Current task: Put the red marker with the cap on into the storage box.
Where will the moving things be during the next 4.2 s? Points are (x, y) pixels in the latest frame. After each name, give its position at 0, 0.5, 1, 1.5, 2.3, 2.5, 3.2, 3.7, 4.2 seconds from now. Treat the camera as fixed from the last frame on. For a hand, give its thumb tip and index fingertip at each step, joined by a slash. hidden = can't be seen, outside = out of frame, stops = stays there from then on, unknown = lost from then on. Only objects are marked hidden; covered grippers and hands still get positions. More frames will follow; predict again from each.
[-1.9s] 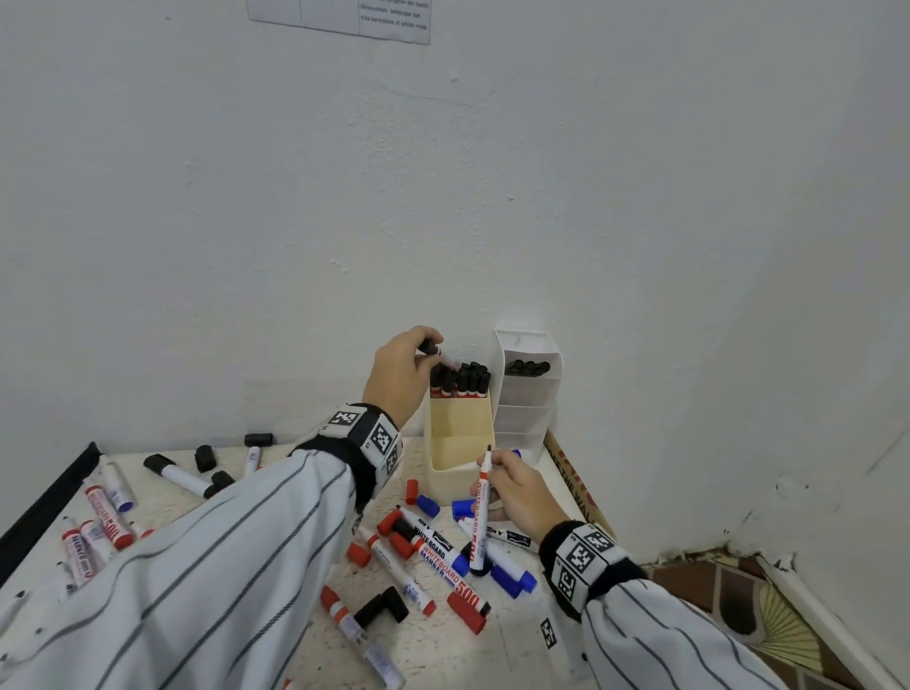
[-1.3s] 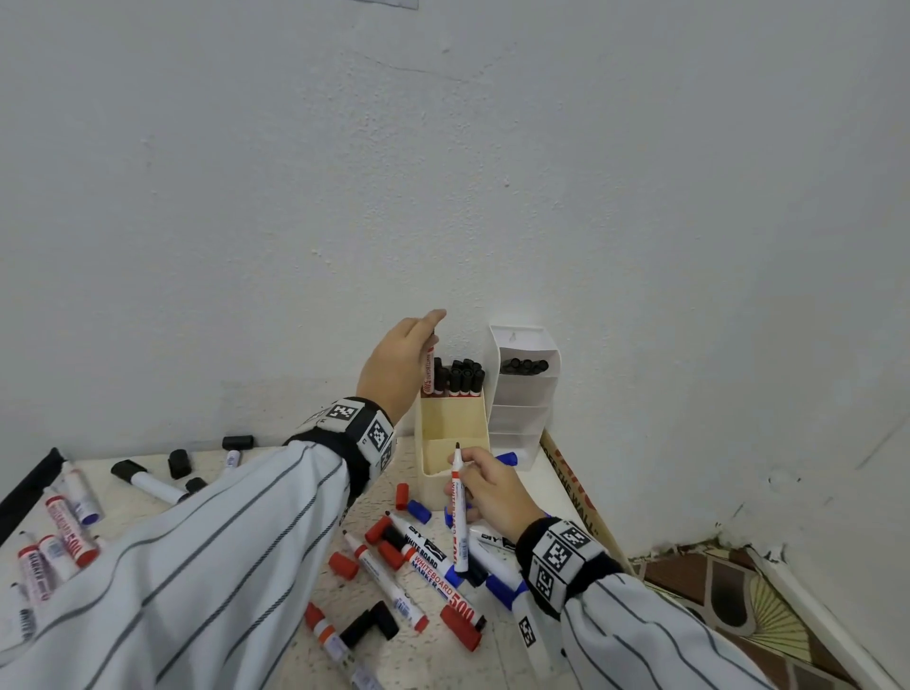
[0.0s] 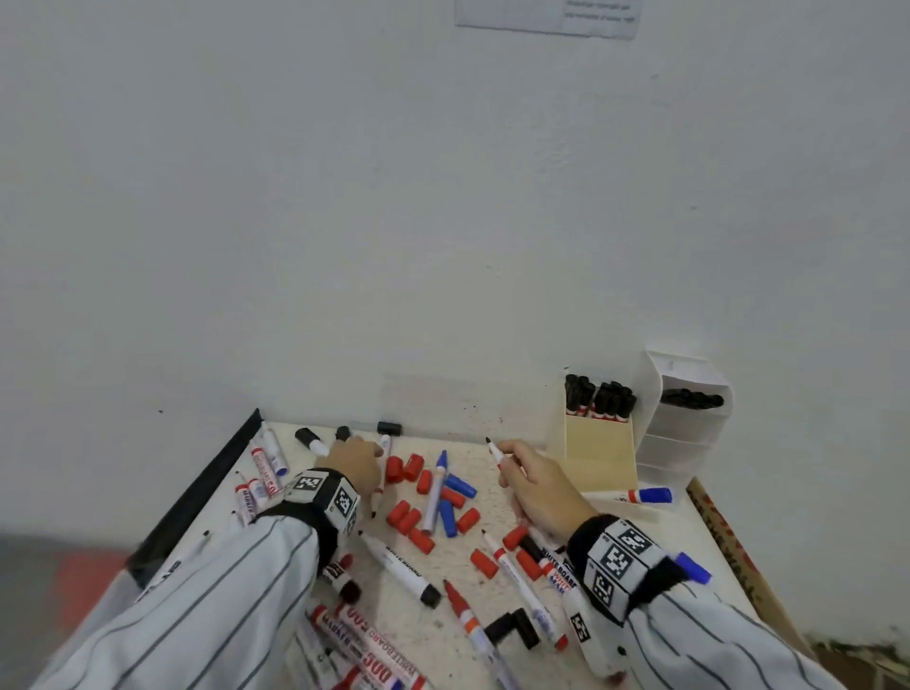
red-labelled marker with black tip: (500, 458) (450, 467) (462, 467) (479, 474) (574, 534) (562, 560) (508, 649) (510, 663) (522, 640)
black marker cap: (499, 627) (499, 627) (499, 627) (499, 627) (487, 566) (483, 550) (458, 613) (469, 640) hidden
left hand: (374, 462)/(383, 457) (355, 476)/(358, 461) (313, 461)/(330, 444) (353, 527)/(345, 521) (502, 572)/(503, 558) (496, 557)/(496, 541) (465, 608)/(481, 589) (476, 620)/(483, 628) (461, 646)/(467, 596)
right hand: (503, 453)/(486, 448) (450, 464)/(437, 463) (466, 464)/(452, 462) (481, 470)/(467, 468) (582, 532)/(560, 517) (558, 550)/(540, 542) (491, 646)/(478, 620) (480, 662)/(482, 648) (494, 643)/(486, 624)

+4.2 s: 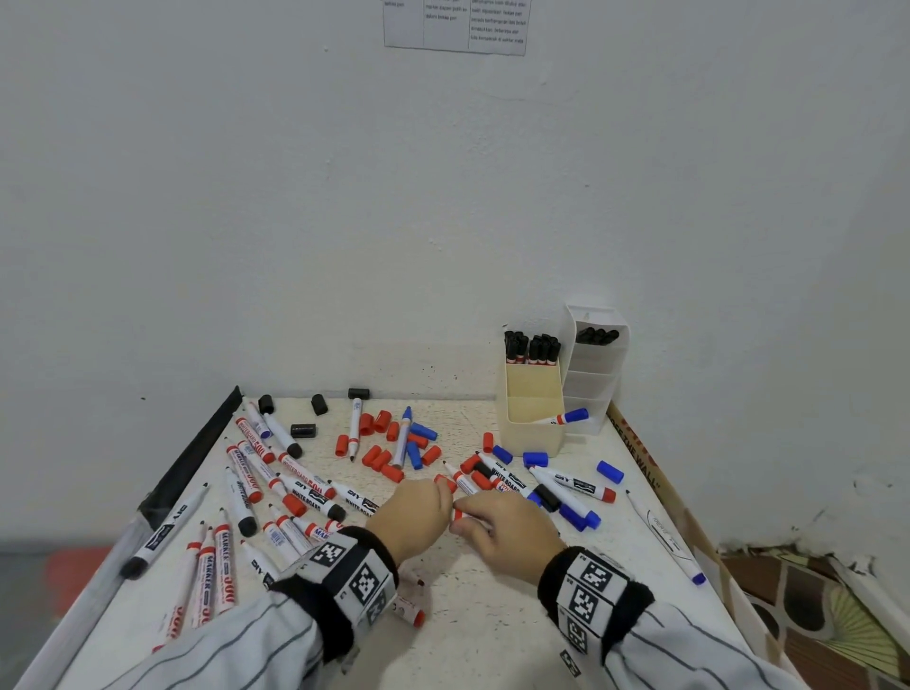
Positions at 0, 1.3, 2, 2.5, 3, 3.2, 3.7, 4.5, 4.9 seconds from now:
red-labelled marker with black tip: (472, 519) (582, 464) (567, 430) (537, 342) (527, 339) (523, 345) hidden hidden hidden
black marker cap: hidden (563, 447) (546, 410) (557, 315) (535, 317) (529, 321) hidden hidden hidden
red-labelled whiteboard marker with black cap: (503, 484) (541, 513) (472, 428) (400, 417) (373, 421) (368, 418) (380, 423) (403, 422) (405, 424)
left hand: (426, 533)/(430, 499) (539, 506)/(526, 498) (467, 426)/(463, 423) (398, 412)/(403, 431) (379, 421)/(385, 449) (375, 426)/(379, 446) (393, 436)/(390, 427) (412, 426)/(402, 440) (414, 436)/(423, 420)
right hand: (448, 516)/(444, 511) (573, 456)/(573, 468) (556, 421)/(551, 414) (548, 324)/(553, 304) (537, 323)/(531, 311) (525, 322)/(530, 314) (470, 361)/(467, 343) (422, 428)/(407, 421) (427, 427)/(421, 418)

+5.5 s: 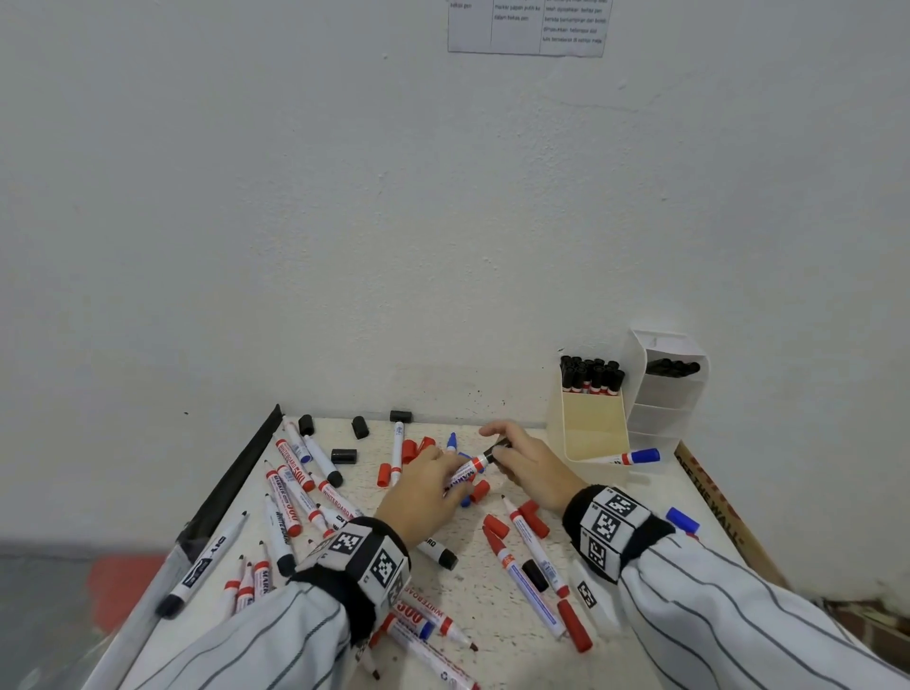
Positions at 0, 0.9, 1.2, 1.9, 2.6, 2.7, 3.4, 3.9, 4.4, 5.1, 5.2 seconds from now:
red-labelled whiteboard marker with black cap: (471, 468) (508, 476) (517, 476) (547, 478) (598, 368) (610, 353) (613, 339) (614, 345) (597, 366) (589, 373) (591, 373)
white marker with black label and black end: (434, 551) (434, 551) (434, 551) (434, 551) (434, 551) (440, 545) (408, 534) (435, 467) (438, 464) (453, 468) (452, 467)
left hand: (474, 475)/(477, 456) (511, 462)/(499, 505) (521, 470)/(509, 511) (554, 467)/(548, 515) (436, 526)/(438, 523) (429, 526)/(434, 523) (427, 495)/(423, 491) (444, 474)/(436, 435) (450, 472)/(439, 435) (467, 476)/(456, 438) (467, 475)/(456, 437)
right hand: (491, 444)/(477, 437) (518, 431)/(532, 466) (528, 432)/(544, 472) (545, 447)/(558, 475) (620, 351)/(612, 342) (635, 336)/(626, 327) (647, 319)/(627, 310) (638, 317)/(622, 314) (611, 333)/(604, 327) (585, 342)/(598, 339) (592, 344)/(599, 338)

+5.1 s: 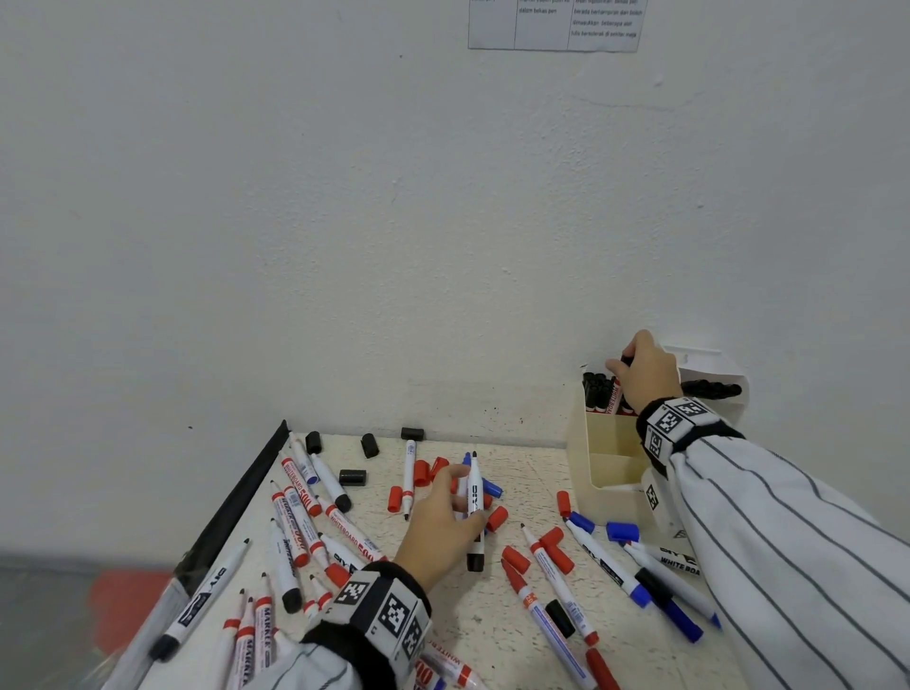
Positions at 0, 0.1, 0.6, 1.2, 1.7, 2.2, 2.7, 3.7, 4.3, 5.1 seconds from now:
red-labelled whiteboard marker with black cap: (617, 393) (619, 393) (666, 321) (653, 359) (643, 353) (643, 360) (626, 357) (641, 361) (621, 367) (613, 381)
white marker with black label and black end: (475, 508) (474, 506) (521, 513) (526, 528) (486, 532) (484, 545) stops
left hand: (487, 507)/(475, 464) (486, 506)/(474, 463) (527, 517)/(515, 476) (531, 530)/(519, 486) (498, 524)/(484, 484) (490, 544)/(482, 503) (500, 547)/(494, 507) stops
right hand: (612, 359)/(627, 357) (620, 362)/(628, 355) (682, 336)/(662, 311) (680, 337)/(658, 320) (669, 329)/(652, 317) (673, 334)/(658, 322) (665, 327)/(645, 321) (667, 340)/(645, 325) (632, 369)/(632, 350) (624, 386)/(620, 376)

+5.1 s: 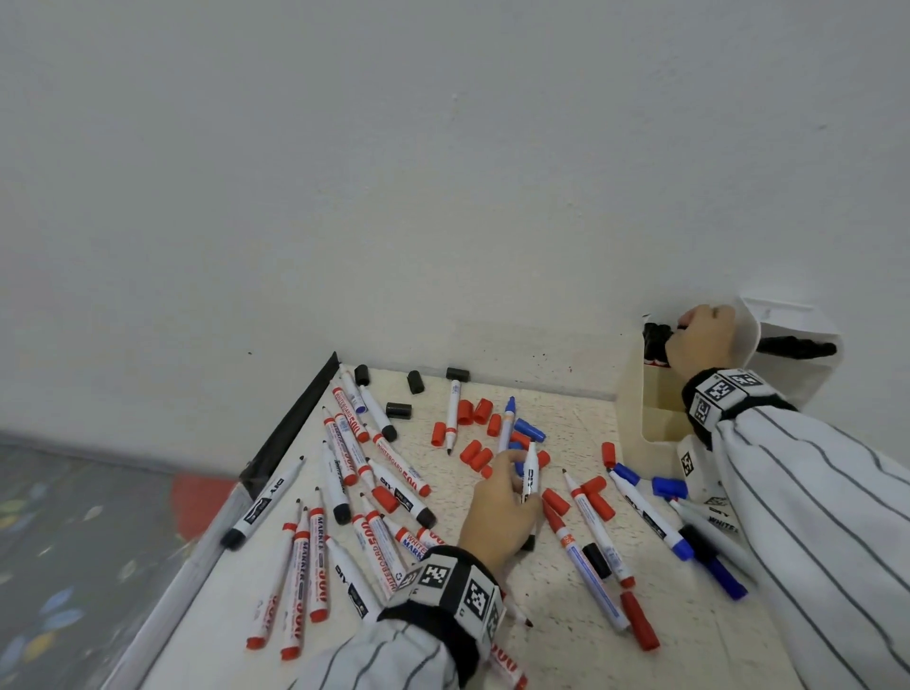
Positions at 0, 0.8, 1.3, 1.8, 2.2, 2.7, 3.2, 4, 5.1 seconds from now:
red-labelled whiteboard marker with black cap: (677, 333) (662, 347) hidden hidden hidden hidden hidden hidden hidden
white marker with black label and black end: (530, 487) (513, 461) (515, 461) (517, 459) (517, 462) (504, 469) (494, 582) (467, 549) (438, 540)
black marker cap: (698, 545) (698, 545) (698, 545) (698, 545) (695, 542) (720, 510) (574, 538) (514, 536) (479, 527)
left hand: (541, 493)/(540, 455) (515, 460)/(520, 443) (518, 460)/(526, 444) (521, 462)/(522, 443) (526, 469)/(522, 441) (512, 471)/(515, 446) (504, 598)/(504, 563) (472, 555)/(480, 519) (442, 555)/(454, 517)
right hand: (690, 339)/(686, 328) (675, 353)/(662, 337) (629, 469)/(615, 461) (585, 538)/(569, 512) (686, 556)/(685, 526) (697, 518)/(710, 493) (558, 540)/(555, 518) (510, 534)/(498, 515) (481, 520)/(467, 502)

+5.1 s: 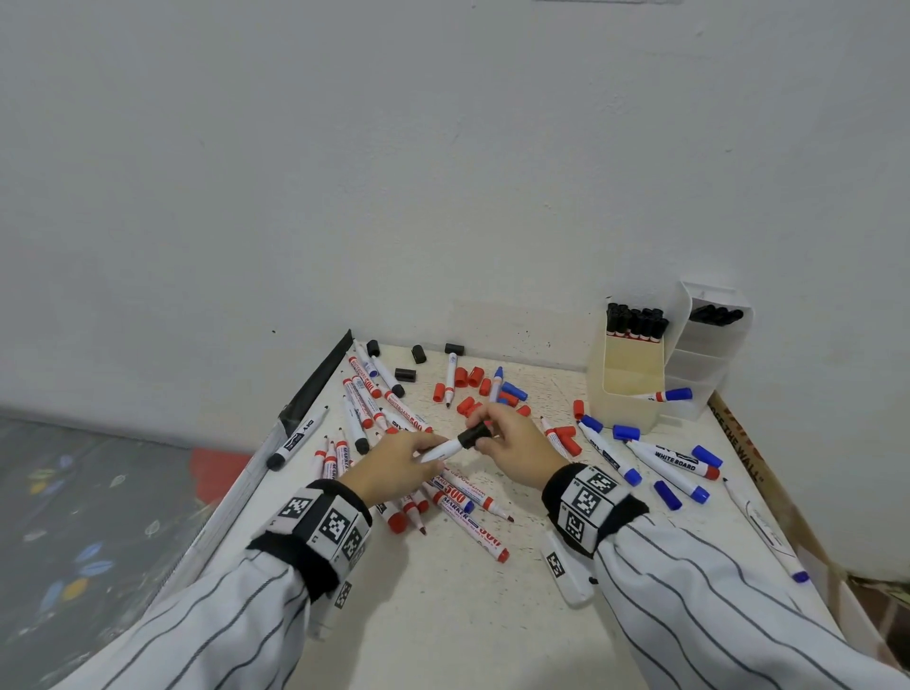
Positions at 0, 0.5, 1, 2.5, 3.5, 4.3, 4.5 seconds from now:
white marker with black label and black end: (442, 451) (444, 448) (460, 451) (507, 422) (511, 422) (509, 437) (513, 431)
black marker cap: (473, 435) (471, 438) (490, 441) (526, 415) (525, 416) (525, 430) (528, 425)
left hand: (445, 459)/(454, 437) (446, 450)/(456, 434) (470, 452)/(473, 437) (519, 409)/(512, 425) (518, 409)/(518, 438) (518, 410)/(515, 449) (524, 408)/(520, 444)
right hand: (475, 437)/(464, 423) (477, 438)/(469, 421) (483, 415)/(486, 433) (532, 396)/(527, 416) (526, 395)/(525, 418) (523, 403)/(517, 431) (525, 398)/(517, 424)

